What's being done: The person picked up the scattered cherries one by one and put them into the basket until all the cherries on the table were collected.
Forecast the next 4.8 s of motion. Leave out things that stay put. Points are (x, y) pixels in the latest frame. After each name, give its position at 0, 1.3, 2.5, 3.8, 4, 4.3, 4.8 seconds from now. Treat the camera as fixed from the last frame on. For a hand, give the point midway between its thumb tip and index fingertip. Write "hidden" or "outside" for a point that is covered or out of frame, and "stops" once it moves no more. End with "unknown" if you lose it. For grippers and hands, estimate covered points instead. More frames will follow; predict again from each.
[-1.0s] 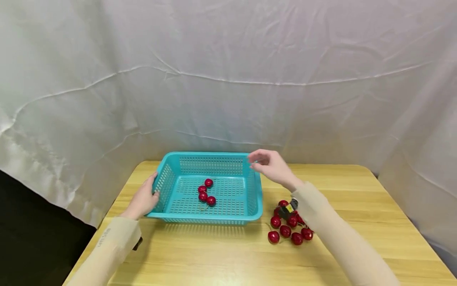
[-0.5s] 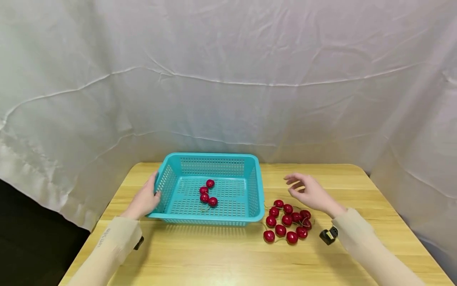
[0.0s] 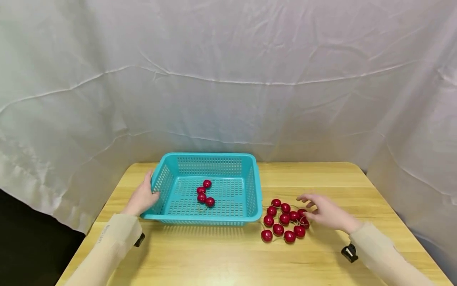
red cherry: (302, 214) (302, 215) (308, 211) (283, 181) (273, 176) (257, 170) (234, 163)
right hand: (301, 206) (302, 218) (306, 217) (278, 186) (267, 181) (251, 175) (229, 167)

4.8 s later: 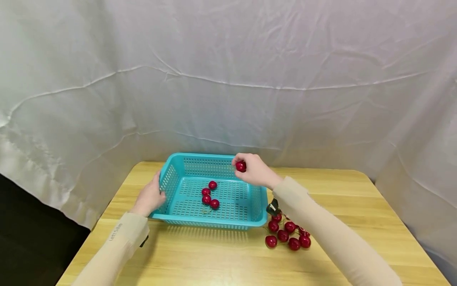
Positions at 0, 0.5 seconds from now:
red cherry: (241, 166) (226, 164)
right hand: (235, 170) (221, 168)

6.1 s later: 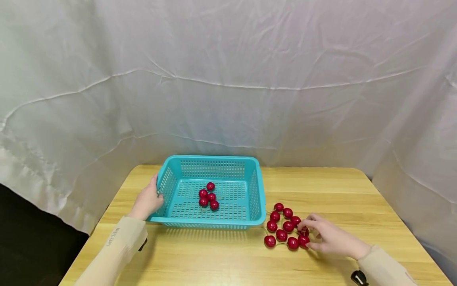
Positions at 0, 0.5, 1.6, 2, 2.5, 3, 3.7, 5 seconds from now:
red cherry: (303, 231) (304, 231) (310, 232) (313, 230) (315, 227) (318, 219) (304, 201) (234, 164)
right hand: (302, 237) (302, 239) (307, 239) (312, 235) (312, 231) (312, 223) (298, 205) (229, 169)

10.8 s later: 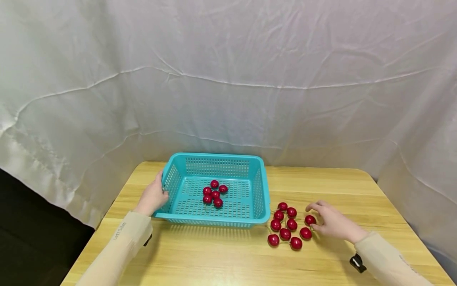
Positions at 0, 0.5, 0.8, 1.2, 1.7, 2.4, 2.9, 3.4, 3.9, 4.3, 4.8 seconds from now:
red cherry: (310, 220) (310, 221) (310, 221) (310, 220) (312, 220) (313, 214) (309, 203) (296, 187) (272, 174) (248, 165) (227, 167)
right hand: (310, 219) (308, 225) (308, 225) (308, 225) (311, 225) (313, 219) (306, 208) (293, 192) (270, 178) (243, 170) (224, 173)

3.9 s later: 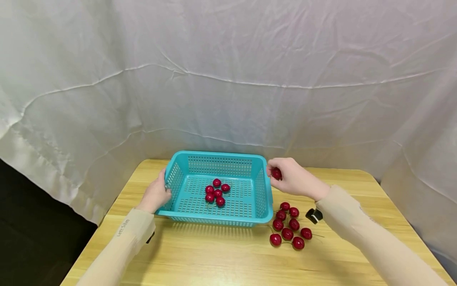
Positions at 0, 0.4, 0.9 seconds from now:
red cherry: (276, 173) (252, 163) (231, 165)
right hand: (273, 177) (246, 170) (227, 172)

